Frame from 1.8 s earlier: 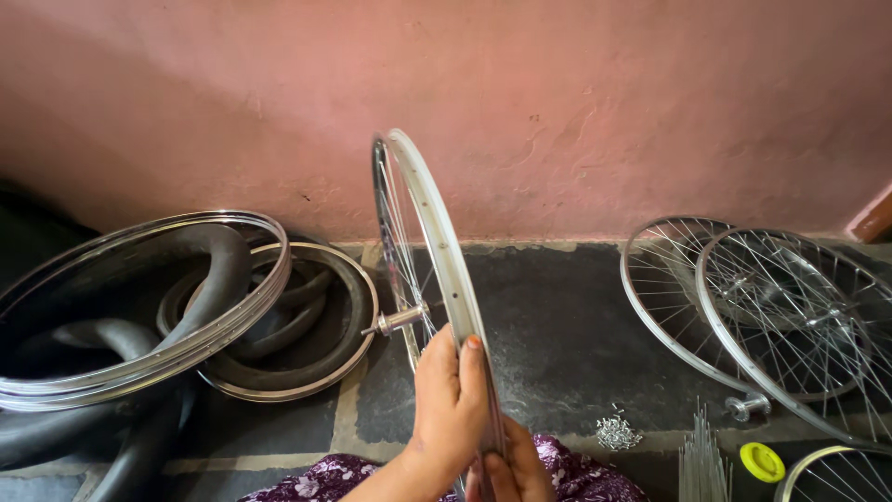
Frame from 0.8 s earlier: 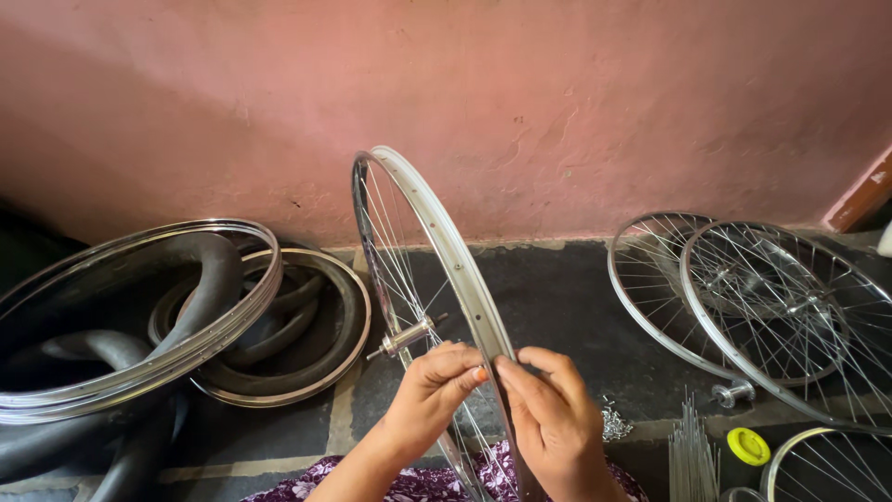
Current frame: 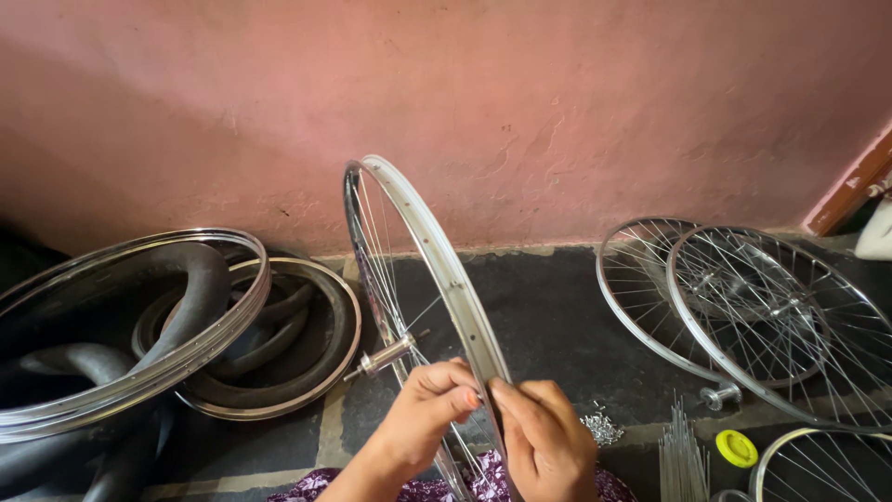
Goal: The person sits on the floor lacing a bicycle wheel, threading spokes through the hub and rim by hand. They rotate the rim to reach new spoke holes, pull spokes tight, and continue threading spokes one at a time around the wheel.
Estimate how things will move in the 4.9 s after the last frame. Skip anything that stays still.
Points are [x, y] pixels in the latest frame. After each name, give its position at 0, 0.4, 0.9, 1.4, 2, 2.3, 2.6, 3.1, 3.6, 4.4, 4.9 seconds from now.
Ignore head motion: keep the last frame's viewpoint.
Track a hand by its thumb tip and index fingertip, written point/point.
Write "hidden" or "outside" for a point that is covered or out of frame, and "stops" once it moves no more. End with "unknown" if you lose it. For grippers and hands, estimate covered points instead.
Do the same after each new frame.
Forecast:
left hand: [473, 392]/[479, 395] [472, 386]/[481, 371] [479, 383]/[487, 378] [485, 377]/[497, 372] [484, 374]/[495, 370] [487, 378]/[498, 374] [484, 379]/[495, 374] [486, 378]/[497, 374] [488, 378]/[497, 373] [486, 379]/[497, 375] [482, 382]/[492, 381]
right hand: [505, 401]/[497, 379] [504, 394]/[495, 371] [539, 376]/[542, 366] [508, 380]/[509, 367] [502, 377]/[508, 366] [502, 385]/[508, 374] [495, 384]/[505, 373] [525, 382]/[534, 372] [503, 383]/[507, 372] [500, 384]/[503, 369] [494, 388]/[499, 377]

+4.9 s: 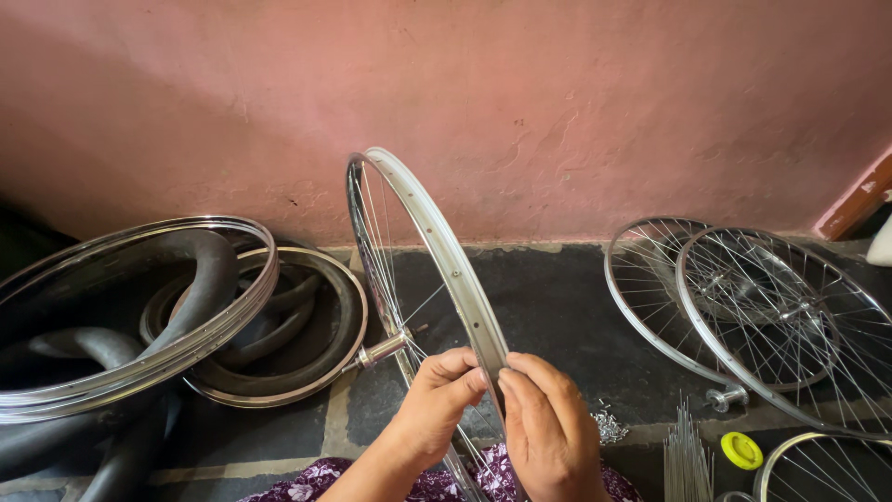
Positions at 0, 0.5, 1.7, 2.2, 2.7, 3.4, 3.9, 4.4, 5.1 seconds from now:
partly laced silver bicycle wheel: [432, 332] [434, 332] [430, 334] [431, 335] [431, 336] [430, 336] [430, 335] [423, 303] [381, 429]
left hand: [490, 374]/[499, 374] [492, 375]/[500, 370] [488, 378]/[506, 373] [486, 382]/[498, 383] [487, 382]/[494, 391] [484, 392]/[494, 394] [486, 390]/[496, 394] [334, 282]/[326, 247] [161, 399]/[168, 400]
right hand: [503, 381]/[508, 370] [507, 377]/[512, 365] [515, 402]/[500, 375] [536, 460]/[544, 433] [541, 455]/[507, 451] [493, 496]/[512, 455] [494, 495]/[512, 450] [535, 395]/[559, 342] [558, 425]/[578, 394]

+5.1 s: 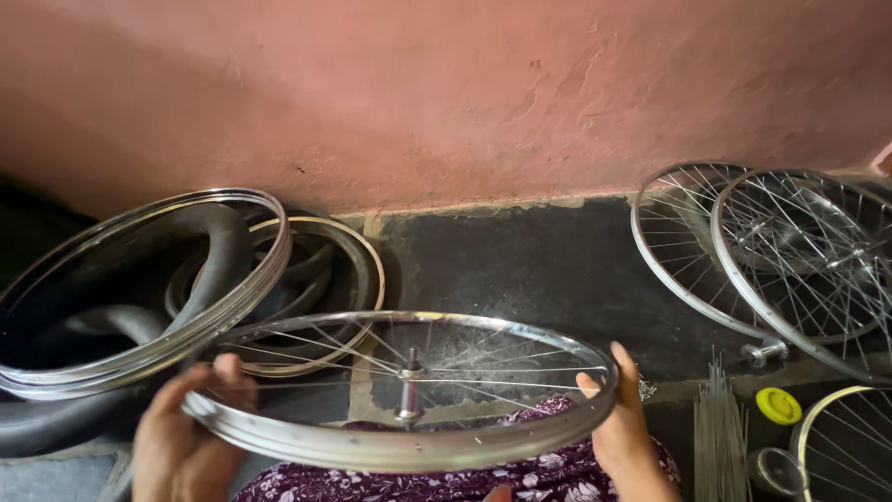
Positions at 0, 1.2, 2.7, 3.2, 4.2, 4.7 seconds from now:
partly laced silver bicycle wheel: [408, 388] [471, 344] [467, 354] [473, 315] [481, 351] [507, 337]
left hand: [198, 367]/[206, 368] [397, 427]/[402, 432] [370, 432]/[355, 415] [367, 425]/[347, 387] [386, 450]/[377, 426] [408, 431]/[400, 415]
right hand: [585, 379]/[605, 347] [582, 387]/[582, 392] [588, 390]/[586, 407] [607, 381]/[603, 396] [599, 391]/[603, 397] [630, 365]/[639, 363]

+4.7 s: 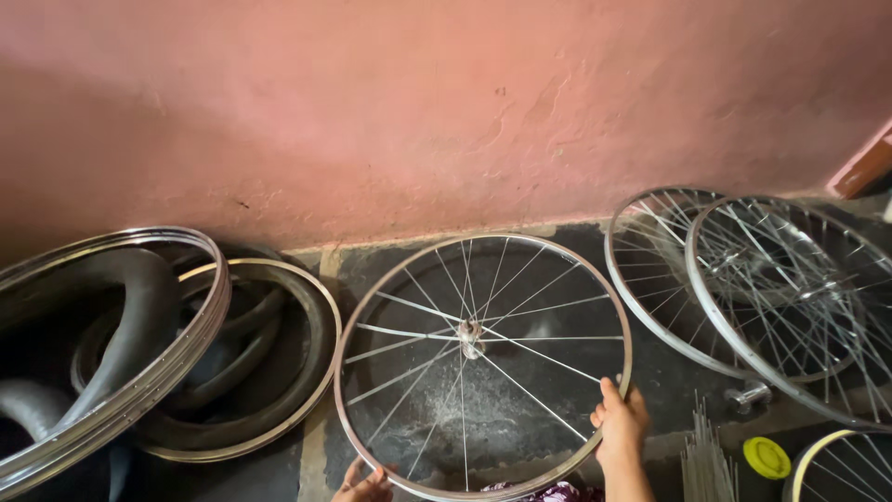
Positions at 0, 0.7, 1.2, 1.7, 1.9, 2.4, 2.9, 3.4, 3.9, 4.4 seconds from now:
partly laced silver bicycle wheel: [479, 357] [514, 300] [489, 293] [460, 310] [456, 313] [398, 325] [342, 300] [387, 310] [374, 322] [368, 322]
left hand: [381, 463]/[373, 444] [440, 428]/[454, 428] [462, 446]/[477, 446] [441, 423]/[438, 407] [390, 348]/[390, 319] [425, 307]/[397, 247] [289, 345]/[284, 249] [290, 387]/[312, 283] [259, 416]/[278, 299] [213, 332]/[270, 299]
right hand: [602, 380]/[611, 377] [611, 298]/[633, 256] [582, 302]/[599, 244] [550, 336]/[568, 264] [522, 341]/[549, 262] [350, 406]/[393, 299] outside/[285, 413] outside/[272, 431] [390, 382]/[402, 338] [423, 368]/[428, 339]

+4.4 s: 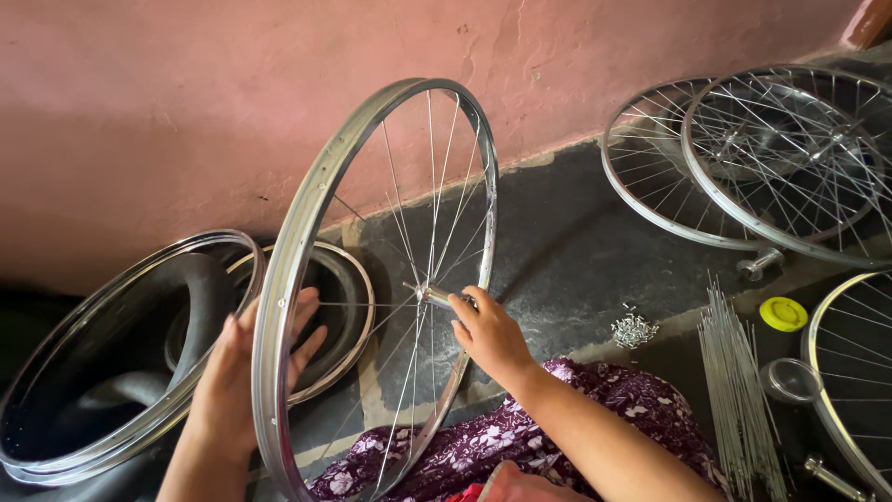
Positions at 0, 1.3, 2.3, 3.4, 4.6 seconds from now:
partly laced silver bicycle wheel: [390, 290] [409, 295] [406, 300] [397, 286] [385, 289]
left hand: [246, 323]/[292, 286] [446, 273]/[439, 255] [391, 279]/[383, 259] [332, 440]/[314, 391] [264, 448]/[258, 363]
right hand: [455, 325]/[453, 297] [474, 338]/[472, 309] [472, 341]/[470, 311] [464, 326]/[462, 291] [469, 326]/[453, 294]

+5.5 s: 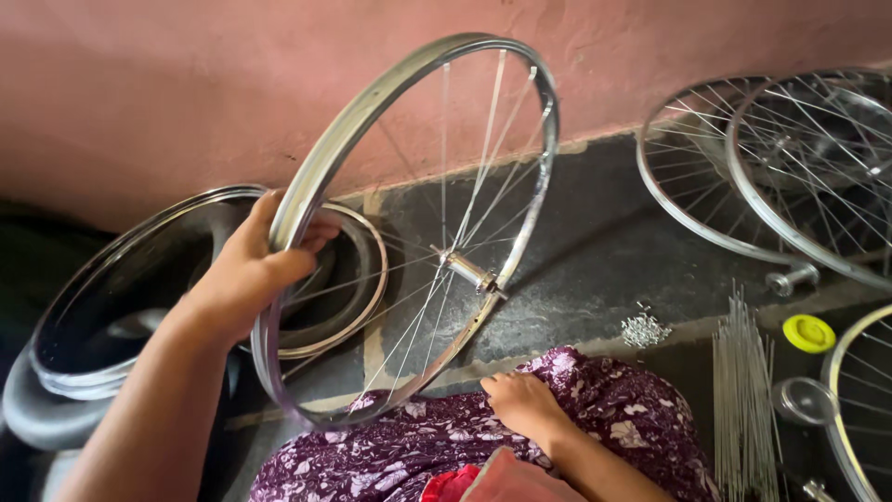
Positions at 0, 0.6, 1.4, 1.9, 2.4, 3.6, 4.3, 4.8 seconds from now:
partly laced silver bicycle wheel: [415, 237] [412, 213] [410, 209] [414, 211] [422, 230] [437, 225] [426, 225] [432, 219]
left hand: [309, 257]/[316, 200] [308, 177]/[329, 134] [321, 175]/[333, 138] [337, 170]/[352, 126] [387, 101]/[407, 70] [413, 106]/[421, 81] [361, 116]/[391, 77] [375, 112]/[404, 74]
right hand: [499, 395]/[493, 392] [485, 392]/[485, 386] [500, 376]/[499, 368] [498, 363]/[502, 361] [512, 375]/[513, 371] [488, 473]/[464, 441] unknown

